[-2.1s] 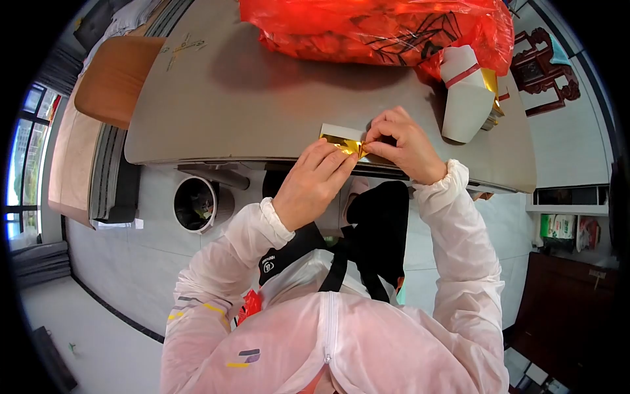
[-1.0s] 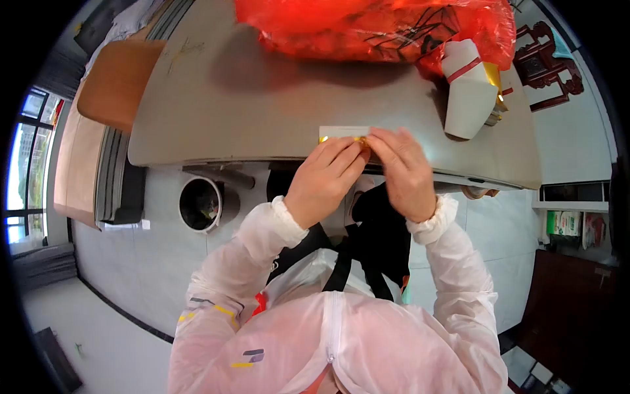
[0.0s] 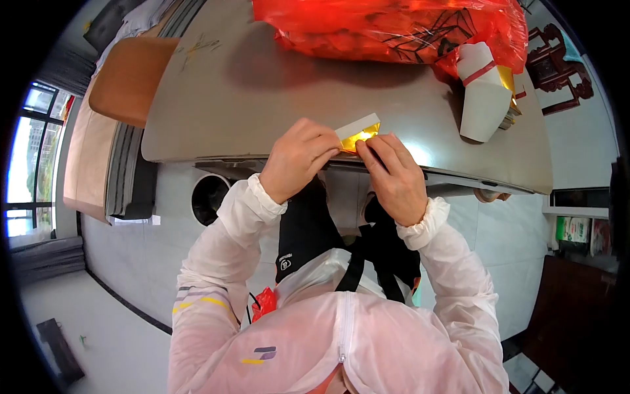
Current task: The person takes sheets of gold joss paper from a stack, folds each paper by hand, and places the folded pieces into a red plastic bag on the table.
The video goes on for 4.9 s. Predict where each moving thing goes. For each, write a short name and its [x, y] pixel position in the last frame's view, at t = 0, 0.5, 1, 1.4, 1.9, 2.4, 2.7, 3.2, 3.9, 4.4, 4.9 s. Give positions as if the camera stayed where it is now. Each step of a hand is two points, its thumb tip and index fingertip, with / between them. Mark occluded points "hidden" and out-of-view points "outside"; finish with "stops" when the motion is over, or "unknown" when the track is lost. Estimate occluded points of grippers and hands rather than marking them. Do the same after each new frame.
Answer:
gold joss paper sheet: [356, 136] [357, 135] [356, 135] [353, 139] [360, 141] [368, 146] [369, 147] [365, 147] [387, 174] [395, 178] [387, 177]
left hand: [332, 152]/[336, 145] [337, 147]/[330, 139] [331, 134]/[329, 123] [336, 141]/[330, 130] [341, 140]/[340, 127] [347, 160]/[351, 143] [356, 172]/[362, 136] [348, 167]/[350, 137] [366, 182]/[365, 184] [378, 186]/[383, 195] [378, 188]/[374, 160]
right hand: [372, 168]/[363, 143] [373, 172]/[353, 146] [366, 168]/[352, 149] [369, 134]/[362, 121] [376, 138]/[371, 122] [394, 146]/[386, 135] [387, 160]/[384, 138] [382, 165]/[384, 133] [407, 184]/[401, 173] [409, 188]/[400, 179] [406, 183]/[413, 185]

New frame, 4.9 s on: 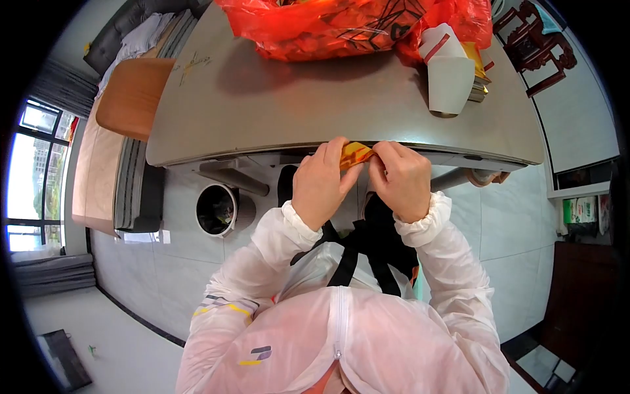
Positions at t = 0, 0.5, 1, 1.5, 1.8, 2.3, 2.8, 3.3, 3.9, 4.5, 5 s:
gold joss paper sheet: [355, 154] [357, 162] [351, 167] [339, 109] outside hidden hidden hidden hidden hidden hidden
gold joss paper sheet: [450, 86] [450, 86] [450, 86] [450, 86] [450, 86] [450, 85] [403, 125] [348, 125] [347, 119] stops
left hand: [351, 166]/[343, 140] [336, 167]/[348, 147] [334, 164]/[347, 150] [302, 135]/[293, 102] [277, 120]/[272, 101] [287, 124]/[290, 116] [364, 174]/[379, 143] [338, 145]/[339, 134] [346, 157]/[355, 133] [344, 163]/[359, 133] [342, 169]/[354, 135]
right hand: [374, 157]/[380, 157] [372, 159]/[379, 161] [364, 161]/[373, 166] [363, 97]/[376, 105] outside [466, 75]/[475, 69] [419, 116]/[430, 92] [371, 142]/[369, 119] [367, 121]/[375, 118] [373, 117]/[368, 107] [375, 115]/[367, 106]

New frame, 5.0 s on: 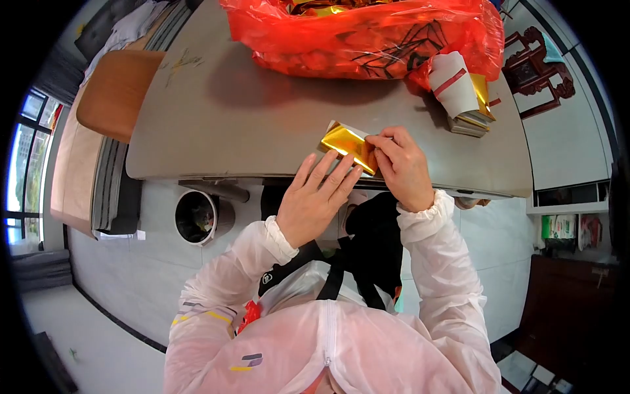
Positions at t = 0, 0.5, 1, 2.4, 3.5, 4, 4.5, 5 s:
gold joss paper sheet: [350, 147] [352, 146] [352, 147] [349, 144] [354, 165] [350, 155] stops
left hand: [338, 201]/[356, 170] [339, 198]/[359, 167] [341, 196]/[364, 168] [316, 184]/[327, 158] [323, 202]/[321, 181] [332, 180]/[333, 166] [329, 179]/[331, 160] [331, 174]/[331, 148]
right hand: [379, 149]/[372, 140] [377, 152]/[372, 140] [382, 152]/[372, 140] [344, 190]/[341, 161] [375, 187]/[379, 183] [371, 197]/[368, 189] [364, 178]/[364, 163] [364, 174]/[363, 156]

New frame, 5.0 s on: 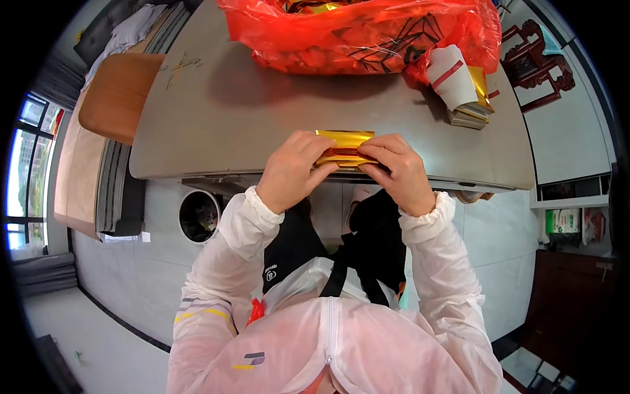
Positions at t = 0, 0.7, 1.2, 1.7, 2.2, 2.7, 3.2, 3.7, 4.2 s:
gold joss paper sheet: [345, 149] [346, 146] [346, 144] [353, 144] [339, 146] [343, 144] [343, 145] [338, 145] [362, 166]
left hand: [331, 168]/[331, 142] [332, 145]/[329, 134] [332, 140]/[329, 119] [347, 182]/[347, 144] [331, 179]/[327, 141] [352, 178]/[355, 138] [327, 182]/[324, 139] [314, 185]/[315, 149] [332, 190]/[304, 135]
right hand: [365, 167]/[363, 149] [361, 149]/[363, 141] [365, 143]/[370, 136] [364, 157]/[368, 131] [344, 179]/[347, 140] [362, 177]/[366, 135] [365, 181]/[365, 140] [367, 178]/[366, 141] [364, 189]/[369, 181]

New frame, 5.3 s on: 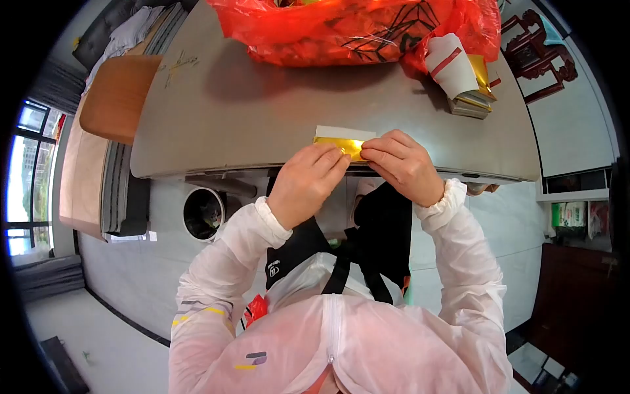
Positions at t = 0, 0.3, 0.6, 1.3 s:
right hand: [374, 165]/[367, 153] [370, 162]/[367, 153] [364, 151]/[366, 143] [356, 141]/[364, 136]

